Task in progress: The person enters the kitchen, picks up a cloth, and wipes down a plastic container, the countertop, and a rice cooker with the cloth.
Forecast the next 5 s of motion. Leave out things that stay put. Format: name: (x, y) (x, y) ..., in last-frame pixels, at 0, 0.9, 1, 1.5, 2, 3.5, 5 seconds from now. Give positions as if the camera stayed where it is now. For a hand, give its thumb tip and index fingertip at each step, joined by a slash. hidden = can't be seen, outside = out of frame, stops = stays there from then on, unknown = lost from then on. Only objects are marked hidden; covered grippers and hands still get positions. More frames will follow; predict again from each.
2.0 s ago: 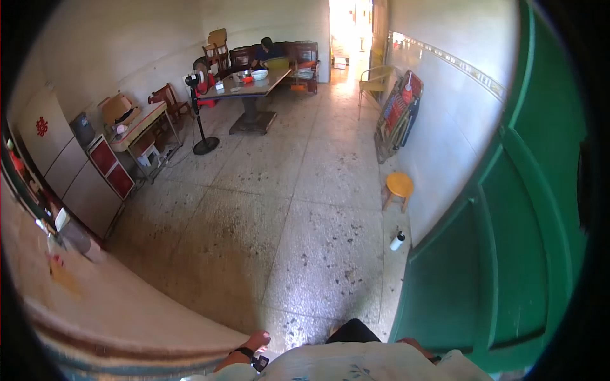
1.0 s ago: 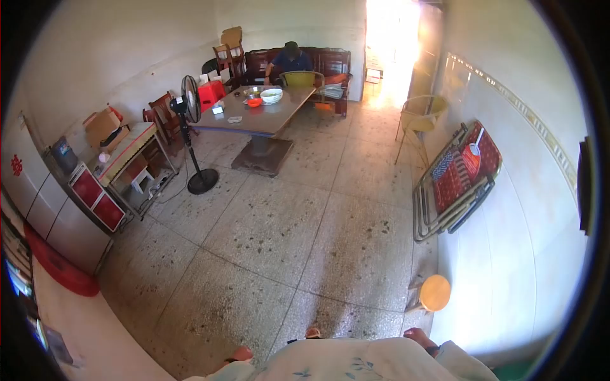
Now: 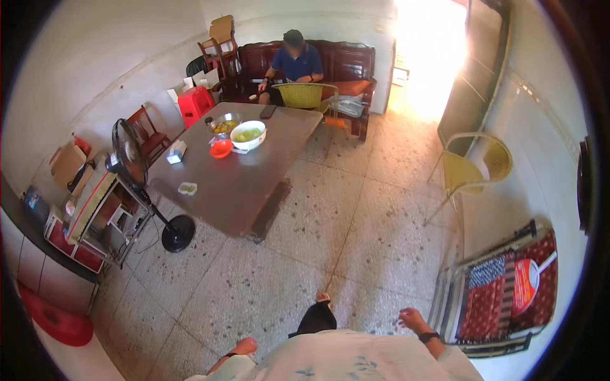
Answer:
left hand: (257, 346)/(255, 346) (303, 138)/(298, 136) (295, 128)/(290, 127) (272, 117)/(258, 113) (270, 121)/(257, 118) (277, 124)/(261, 123) (270, 115)/(263, 117)
right hand: (399, 313)/(399, 311) (402, 162)/(401, 164) (392, 147)/(391, 148) (385, 121)/(385, 122) (376, 111)/(374, 113) stops

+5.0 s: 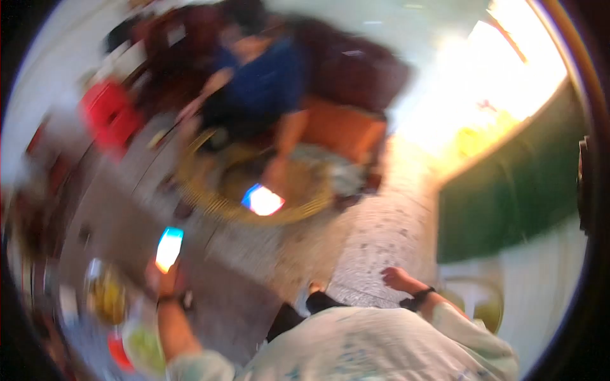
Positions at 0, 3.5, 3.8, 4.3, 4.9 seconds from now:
black smartphone: (169, 250) (158, 275) stops
left hand: (175, 258)/(164, 256) (175, 282)/(159, 278) (181, 291)/(161, 291) (167, 274)/(137, 281) (253, 279)/(256, 287)
right hand: (383, 278)/(380, 274) (384, 302)/(384, 298) (390, 301)/(390, 296) (394, 283)/(391, 277) (371, 272)/(368, 267)

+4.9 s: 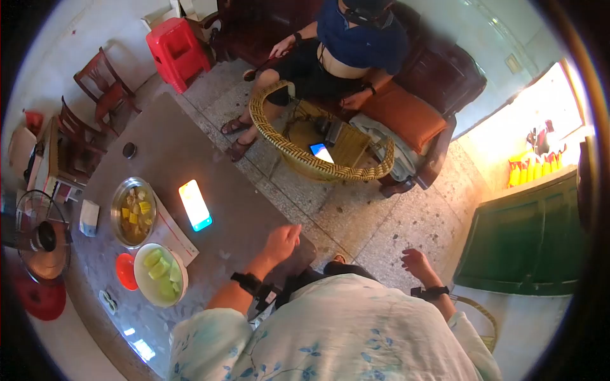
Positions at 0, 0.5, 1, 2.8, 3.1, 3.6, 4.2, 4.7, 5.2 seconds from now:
left hand: (297, 226)/(296, 236) (281, 311)/(277, 298) outside unknown
right hand: (403, 257)/(402, 251) (388, 239)/(385, 236) (370, 284)/(357, 280) unknown

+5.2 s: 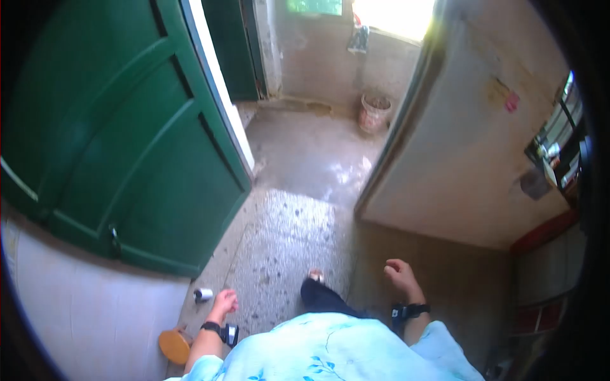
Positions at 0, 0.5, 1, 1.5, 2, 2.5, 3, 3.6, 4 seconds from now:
left hand: (234, 294)/(234, 290) (222, 249)/(221, 247) (252, 127)/(252, 128) (253, 97)/(252, 100) (226, 97)/(225, 101) (204, 113)/(204, 116) (183, 115)/(185, 118) (142, 124)/(144, 125) (130, 133)/(132, 133)
right hand: (385, 266)/(386, 260) (338, 143)/(338, 143) (342, 102)/(345, 105) (314, 64)/(315, 64) (259, 46)/(257, 47) (215, 50)/(215, 51) (170, 64)/(170, 67) (131, 81)/(131, 84) (115, 91)/(114, 93)

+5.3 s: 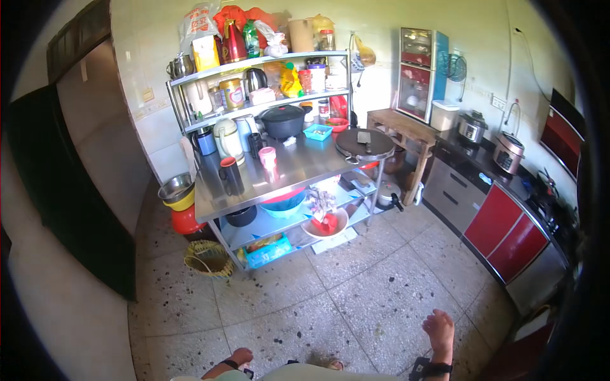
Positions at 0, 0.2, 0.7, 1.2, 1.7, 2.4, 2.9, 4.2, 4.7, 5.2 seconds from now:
gray and purple cloth: hidden hidden hidden hidden hidden hidden hidden (518, 219) (475, 198) (450, 174)
left hand: (250, 357)/(249, 354) (274, 332)/(274, 331) (298, 275)/(296, 276) (381, 289)/(382, 288) (443, 302)/(442, 301) (466, 302)/(467, 302) (486, 304)/(483, 304) (510, 232)/(509, 221) (476, 200)/(471, 193) (456, 178)/(454, 178)
right hand: (438, 311)/(434, 309) (437, 280)/(434, 279) (493, 288)/(491, 284) unknown

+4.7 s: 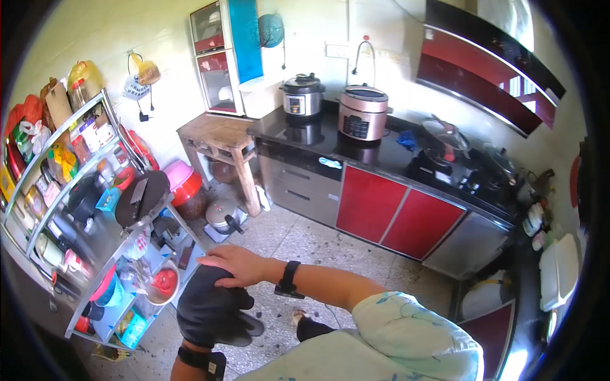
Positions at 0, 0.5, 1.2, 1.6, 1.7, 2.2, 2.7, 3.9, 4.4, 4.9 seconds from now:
gray and purple cloth: (215, 307) (189, 249) (107, 282) (91, 260) (109, 269) (103, 250) (113, 229) (223, 131) (248, 94) (229, 64)
left hand: (225, 305)/(216, 290) (201, 253)/(205, 248) (116, 272)/(110, 270) (90, 271)/(87, 267) (100, 291)/(99, 291) (110, 244)/(104, 242) (107, 229)/(110, 227) (219, 130)/(229, 131) (242, 96)/(250, 96) (221, 54)/(226, 54)
right hand: (217, 281)/(201, 257) (278, 237)/(278, 231) (200, 219)/(201, 213) (147, 213)/(146, 211) (140, 206)/(138, 204) (133, 204)/(134, 200) (148, 208)/(154, 204) (275, 146)/(279, 145) (305, 139)/(309, 140) (275, 80)/(274, 76)

